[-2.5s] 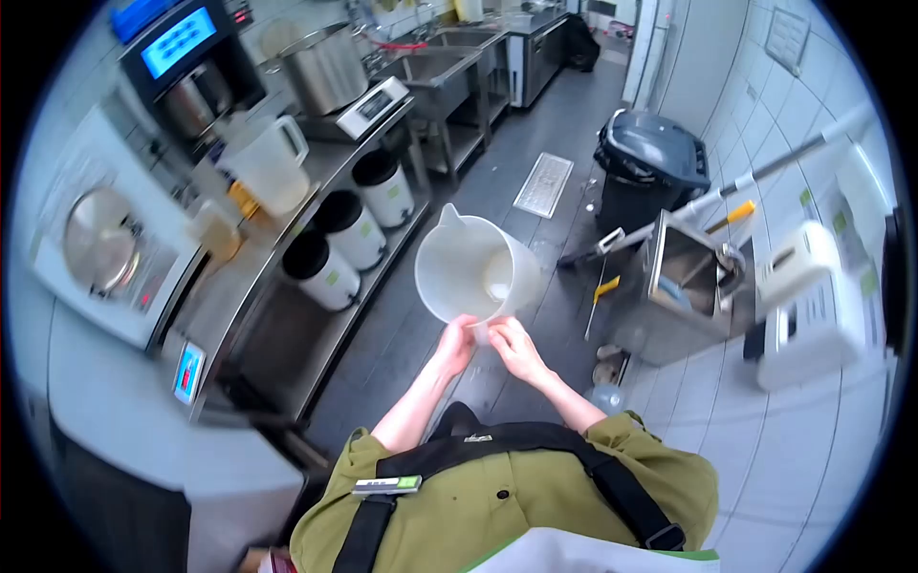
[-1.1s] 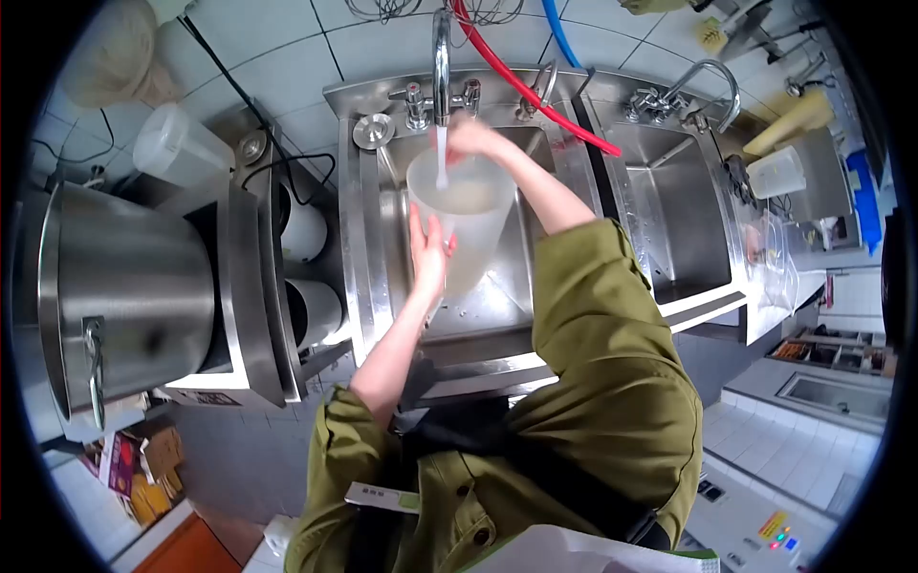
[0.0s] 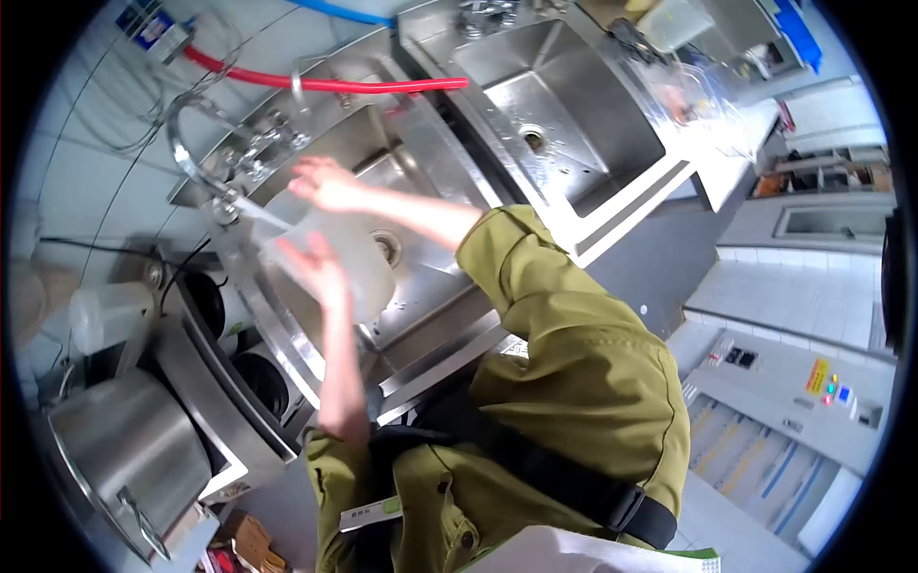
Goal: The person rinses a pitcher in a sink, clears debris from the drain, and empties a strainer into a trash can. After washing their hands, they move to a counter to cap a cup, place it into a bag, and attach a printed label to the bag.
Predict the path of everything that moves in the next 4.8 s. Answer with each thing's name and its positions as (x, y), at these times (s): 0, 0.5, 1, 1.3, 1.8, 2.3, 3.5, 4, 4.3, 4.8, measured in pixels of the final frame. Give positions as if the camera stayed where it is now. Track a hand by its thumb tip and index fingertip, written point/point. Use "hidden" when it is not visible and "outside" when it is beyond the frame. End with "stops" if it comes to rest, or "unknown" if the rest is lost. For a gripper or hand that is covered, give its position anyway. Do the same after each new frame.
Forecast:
translucent plastic pitcher: (336, 264) (293, 241) (365, 248) (350, 273) (320, 471) outside hidden hidden hidden hidden
left hand: (312, 236)/(280, 239) (301, 257)/(266, 262) (438, 216)/(438, 215) (468, 281)/(468, 274) (315, 469)/(280, 441) outside (405, 339)/(407, 336) (434, 333)/(437, 334) (443, 352)/(446, 354) (458, 364)/(462, 365)
right hand: (291, 188)/(297, 167) (284, 113)/(282, 110) (426, 197)/(429, 186) (460, 228)/(463, 213) (458, 185)/(458, 165) (404, 344)/(410, 320) (536, 149)/(533, 149) (506, 124)/(506, 121) (510, 139)/(510, 122) (532, 141)/(528, 134)

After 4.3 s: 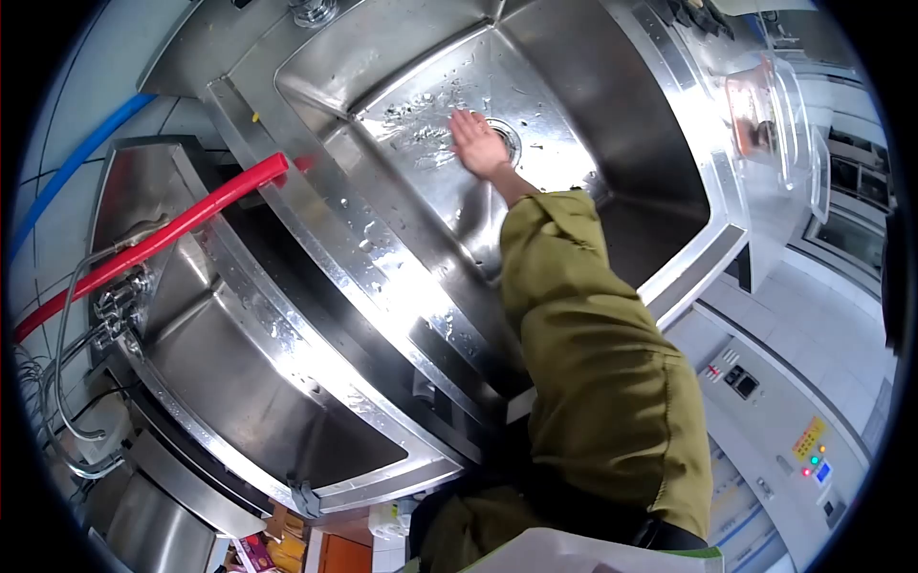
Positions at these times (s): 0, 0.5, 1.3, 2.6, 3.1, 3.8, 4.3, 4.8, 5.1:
round metal drain strainer: (503, 143) (481, 147) (503, 146) (586, 520) (585, 523) (572, 504) (564, 493) (555, 490) (587, 491)
gray trash can lid: hidden hidden hidden (562, 531) (562, 531) (567, 554) outside outside (576, 561)
left hand: (365, 469)/(371, 465) (381, 478)/(387, 475) (371, 526)/(377, 525) (582, 502)/(578, 503) (582, 512)/(578, 509) (588, 555)/(587, 554) outside outside (588, 572)/(588, 563)
right hand: (453, 147)/(451, 119) (489, 148)/(483, 137) (496, 163)/(495, 159) (572, 514)/(581, 510) (570, 521)/(575, 521) (554, 527)/(555, 525) (555, 497)/(555, 500) (552, 498)/(550, 495) (591, 502)/(590, 497)

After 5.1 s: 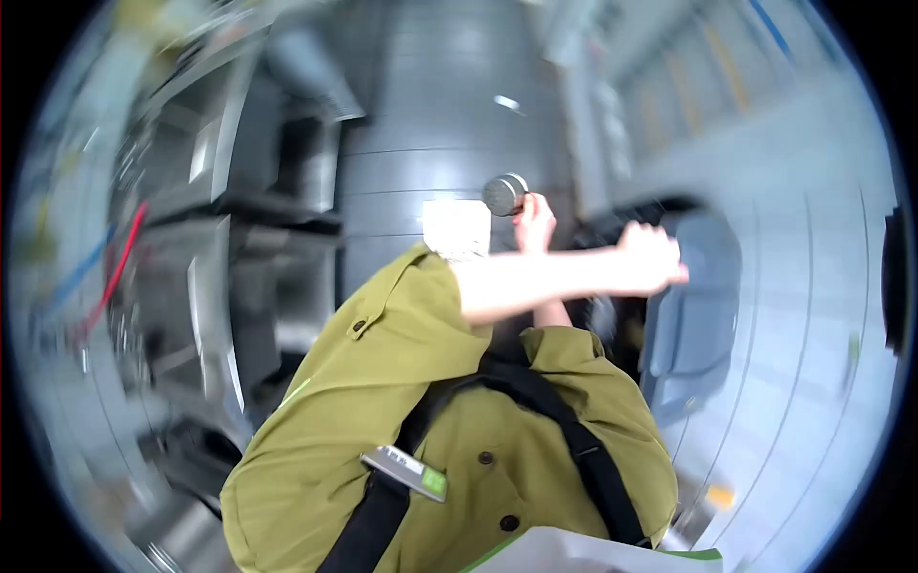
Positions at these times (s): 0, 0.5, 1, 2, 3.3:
round metal drain strainer: (503, 193) (182, 129) (237, 149) stops
left hand: (677, 276)/(661, 264) (188, 323)/(187, 318) (162, 249)/(165, 247) (150, 167)/(166, 160) (153, 185)/(154, 190)
right hand: (530, 196)/(524, 197) (184, 139)/(187, 136) (201, 138)/(208, 132) (142, 145)/(147, 150) (145, 141)/(152, 139)

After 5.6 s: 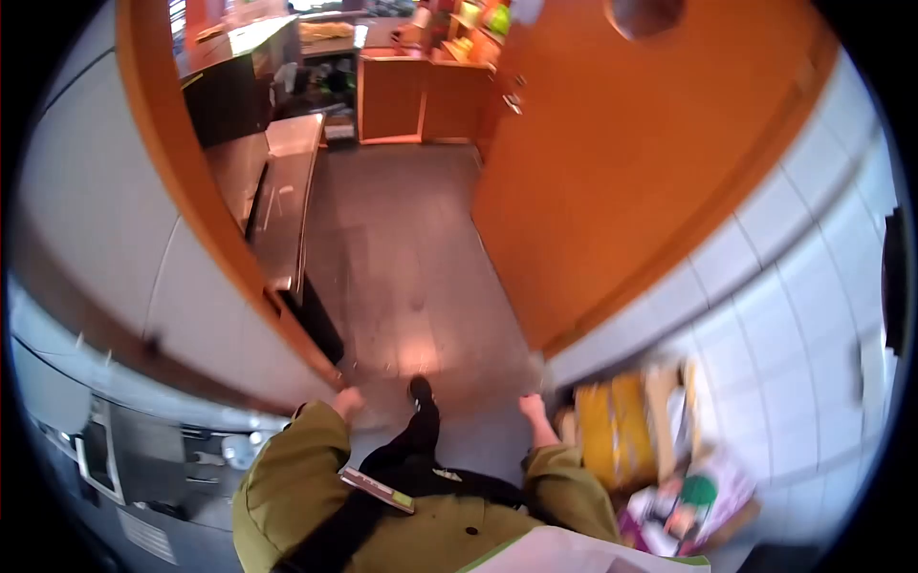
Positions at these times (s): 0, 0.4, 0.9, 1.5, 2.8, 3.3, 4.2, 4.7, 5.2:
left hand: (362, 392)/(358, 394) (425, 212)/(423, 216) (332, 124)/(329, 128) (244, 133)/(245, 131) (139, 169)/(139, 175) (137, 187)/(137, 192) (154, 101)/(154, 102) (157, 43)/(156, 41) (152, 54)/(152, 53)
right hand: (515, 402)/(517, 405) (421, 174)/(416, 172) (377, 73)/(369, 75) (295, 58)/(291, 57) (89, 226)/(84, 234) (87, 249)/(89, 256) (184, 102)/(185, 101) (200, 65)/(204, 57) (198, 67)/(205, 56)

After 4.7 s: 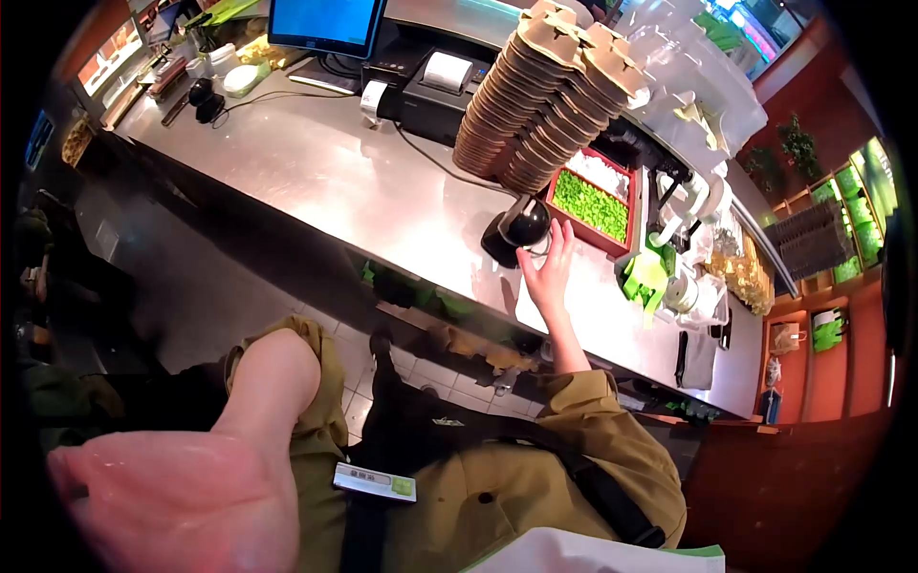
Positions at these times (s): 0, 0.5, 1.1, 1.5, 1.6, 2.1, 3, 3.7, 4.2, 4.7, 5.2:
black barcode scanner: (518, 229) (526, 217) (526, 224) (524, 224) (525, 226) (517, 221) (367, 182) (490, 210) stops
white paper receipt: (446, 70) (446, 70) (421, 37) (663, 164) (668, 151) hidden hidden hidden hidden hidden hidden
clear cup of iced tea: (363, 75) (363, 75) (363, 75) (363, 75) (363, 75) (363, 75) (283, 118) (343, 135) (392, 134) (384, 117) (362, 116)
white plastic cup lid: hidden hidden hidden hidden hidden hidden hidden hidden hidden (602, 42) (372, 112)
right hand: (523, 252)/(557, 222) (505, 222)/(549, 190) (503, 224)/(552, 201) (510, 229)/(553, 202) (512, 233)/(553, 204) (503, 231)/(533, 195) (364, 166)/(392, 155) (681, 90)/(689, 90) (626, 78)/(627, 76) (593, 55)/(596, 31) (370, 127)/(369, 90)

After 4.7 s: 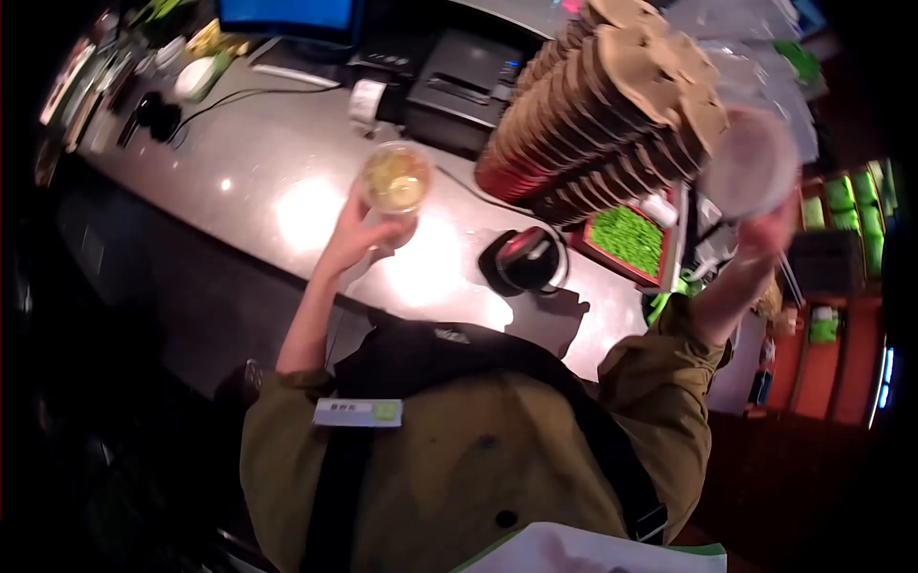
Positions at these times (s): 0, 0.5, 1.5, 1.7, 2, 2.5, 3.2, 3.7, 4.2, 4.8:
clear cup of iced tea: (396, 183) (365, 197) (417, 192) (414, 191) (403, 192) (410, 195) (410, 200) (412, 60) outside outside
white plastic cup lid: (747, 162) (376, 172) (409, 174) (405, 174) (407, 170) (413, 168) (405, 167) (379, 3) outside outside
small green lid stopper: hidden hidden hidden hidden hidden (420, 184) (386, 77) outside hidden hidden
left hand: (400, 227)/(373, 168) (335, 166)/(375, 149) (393, 118)/(419, 127) (353, 158)/(355, 143) (423, 209)/(374, 159) (429, 214)/(385, 149) (416, 207)/(382, 144) (387, 31)/outside outside outside
right hand: (732, 183)/(732, 116) (376, 202)/(367, 133) (630, 229)/(632, 227) (626, 228)/(627, 228) (648, 231)/(656, 221) (435, 190)/(440, 182) (429, 195)/(420, 183) (803, 103)/(809, 95) (810, 93)/(811, 92) (807, 87)/(808, 89)

